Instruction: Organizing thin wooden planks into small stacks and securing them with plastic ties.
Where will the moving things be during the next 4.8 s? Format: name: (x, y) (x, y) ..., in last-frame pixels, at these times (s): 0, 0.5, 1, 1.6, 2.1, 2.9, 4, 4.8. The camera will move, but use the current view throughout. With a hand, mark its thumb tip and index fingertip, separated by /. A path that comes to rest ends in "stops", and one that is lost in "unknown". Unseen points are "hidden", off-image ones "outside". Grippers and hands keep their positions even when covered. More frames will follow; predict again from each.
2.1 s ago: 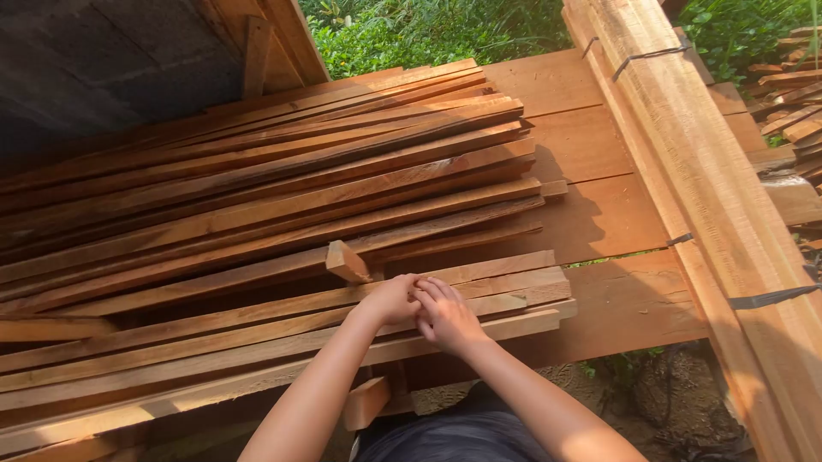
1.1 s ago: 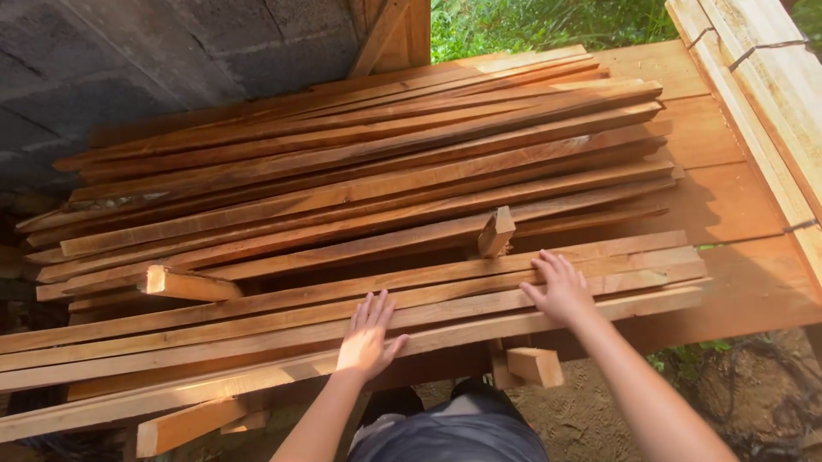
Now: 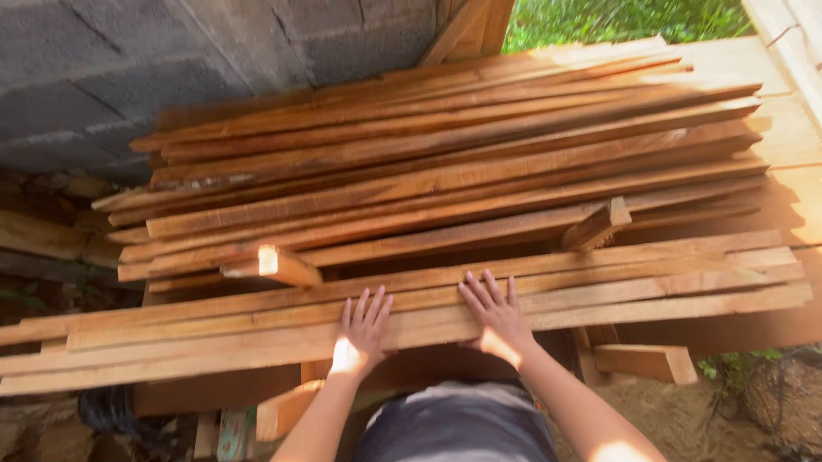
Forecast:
small stack of thin wooden planks: (405, 314) (405, 314) (419, 307) (449, 304) (457, 302) (514, 298) (496, 285) (515, 283)
left hand: (389, 357)/(391, 298) (400, 354)/(392, 297) (517, 344)/(507, 282) (531, 338)/(534, 274) (548, 336)/(529, 274) (650, 328)/(632, 257) (645, 330)/(650, 250) (659, 318)/(642, 259)
right hand: (466, 348)/(460, 285) (468, 351)/(452, 288) (518, 294)/(521, 260) (623, 328)/(618, 259) (632, 287)/(629, 253) (696, 317)/(660, 252) (670, 254)/(662, 240) (690, 313)/(665, 241)

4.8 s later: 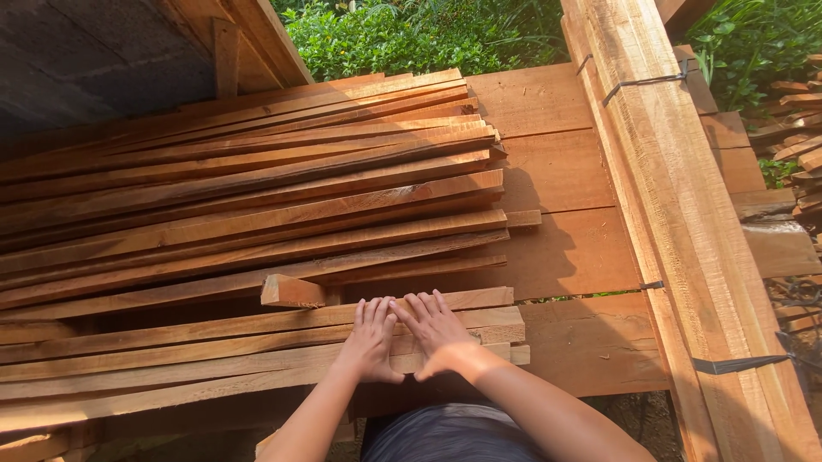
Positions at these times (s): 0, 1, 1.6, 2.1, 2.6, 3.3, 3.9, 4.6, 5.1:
left hand: (402, 375)/(391, 313) (472, 386)/(473, 314) (451, 364)/(441, 298) (448, 364)/(445, 294) (449, 363)/(442, 297) (445, 359)/(441, 296) stops
right hand: (420, 375)/(395, 299) (500, 298)/(516, 282) (501, 257)/(504, 264) (493, 251)/(495, 279) (479, 256)/(483, 274) (529, 245)/(534, 258) (491, 258)/(483, 289) (487, 281)/(473, 284) (564, 292)/(542, 298)

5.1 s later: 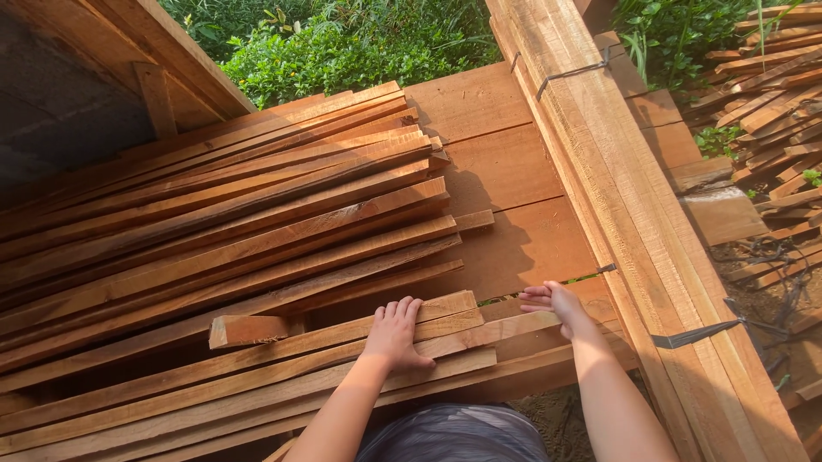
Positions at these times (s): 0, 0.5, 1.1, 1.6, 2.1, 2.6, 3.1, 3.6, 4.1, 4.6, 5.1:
left hand: (429, 366)/(418, 302) (428, 366)/(417, 301) (431, 364)/(418, 299) (429, 366)/(421, 299) (434, 367)/(428, 332) (437, 358)/(424, 339) (434, 362)/(422, 343) (447, 370)/(415, 306) (447, 360)/(416, 306) (440, 363)/(415, 303) (359, 350)/(349, 318)
right hand: (548, 282)/(528, 290) (496, 294)/(479, 301) (478, 293)/(466, 298) (482, 275)/(459, 287) (488, 280)/(463, 286) (488, 284)/(464, 285) (482, 282)/(463, 283) (491, 277)/(468, 279) (488, 269)/(468, 273) (473, 278)/(473, 276) (368, 361)/(375, 328)

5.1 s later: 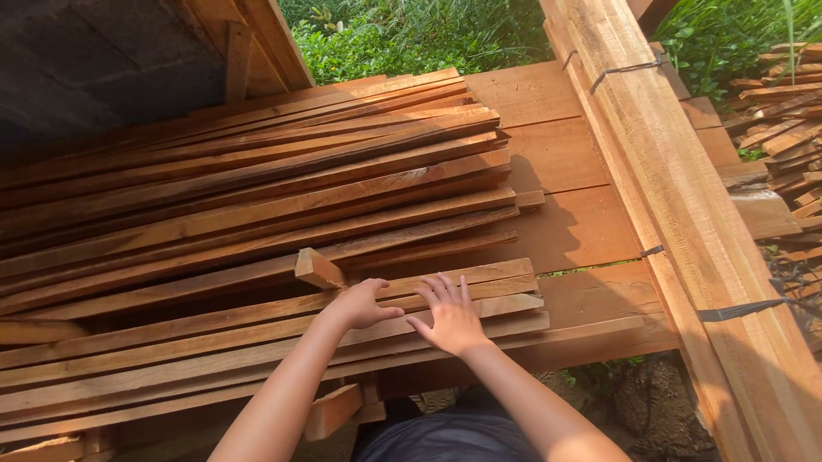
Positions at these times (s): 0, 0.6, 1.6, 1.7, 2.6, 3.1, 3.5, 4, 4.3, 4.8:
small stack of thin wooden planks: (205, 353) (121, 377) (38, 368) (9, 367) outside stops
thin wooden plank: (276, 385) (276, 385) (276, 385) (276, 385) (260, 387) (229, 394) (236, 379) (217, 376) (199, 376) (181, 380)
left hand: (398, 313)/(385, 287) (310, 366)/(293, 319) (188, 374)/(156, 334) (178, 376)/(150, 332) (164, 415)/(152, 397) (144, 417)/(139, 400) (160, 404)/(157, 380) (154, 400)/(141, 377) (168, 395)/(158, 372) (147, 399)/(135, 378)
right hand: (411, 320)/(417, 291) (393, 349)/(411, 298) (201, 368)/(218, 316) (199, 370)/(202, 319) (255, 397)/(257, 384) (256, 401)/(240, 379) (237, 395)/(228, 371) (227, 387)/(223, 365) (186, 390)/(187, 368) (220, 384)/(215, 362)

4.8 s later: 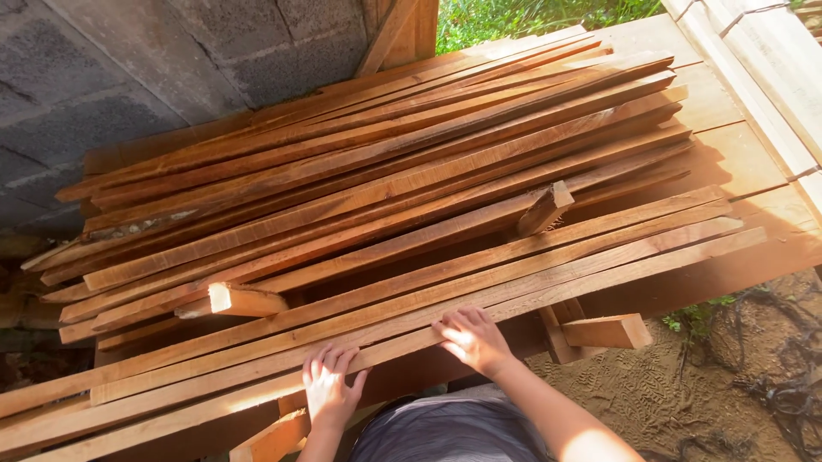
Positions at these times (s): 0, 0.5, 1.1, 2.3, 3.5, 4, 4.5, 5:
small stack of thin wooden planks: (366, 317) (366, 317) (366, 317) (355, 319) (319, 316) (263, 330) (197, 378) (145, 393)
thin wooden plank: (379, 352) (368, 353) (378, 348) (384, 351) (369, 375) (345, 371) (347, 380) (358, 386)
left hand: (366, 370)/(354, 350) (346, 375)/(332, 359) (352, 369)/(338, 350) (376, 372)/(349, 324) (354, 374)/(372, 363) unknown
right hand: (444, 341)/(435, 320) (423, 346)/(414, 326) (422, 345)/(413, 326) (417, 350)/(415, 281) (380, 323)/(402, 307) (357, 329)/(352, 311) (199, 373)/(229, 344) (154, 357)/(225, 350)

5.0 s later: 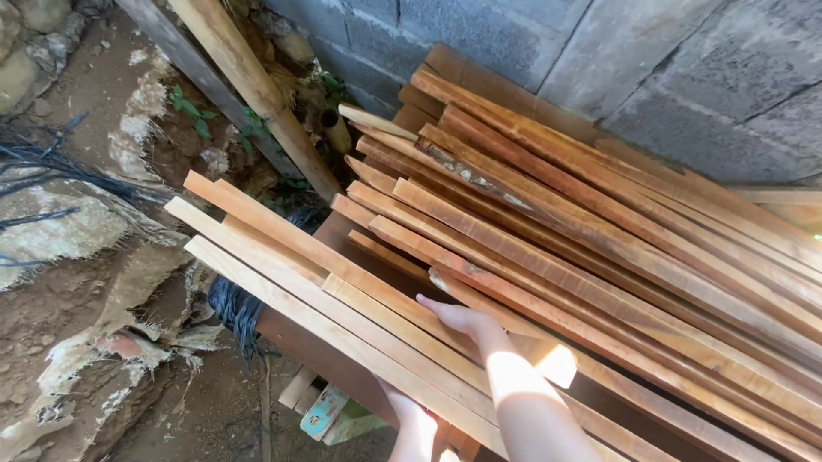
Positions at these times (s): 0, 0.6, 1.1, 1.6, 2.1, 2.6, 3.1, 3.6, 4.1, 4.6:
small stack of thin wooden planks: (514, 417) (503, 412) (491, 401) (491, 404) (501, 403) (559, 444) (589, 450) (568, 448) (566, 458) outside
thin wooden plank: (488, 436) (481, 435) (476, 429) (479, 431) (478, 423) (478, 423) (504, 443) (496, 459) outside outside
right hand: (414, 292)/(438, 318) (412, 288)/(421, 313) (380, 274)/(395, 294) (365, 264)/(387, 283) (395, 307)/(398, 291) outside outside/(656, 432) (611, 456)/(596, 417) (597, 450)/(585, 414) outside/(570, 447)

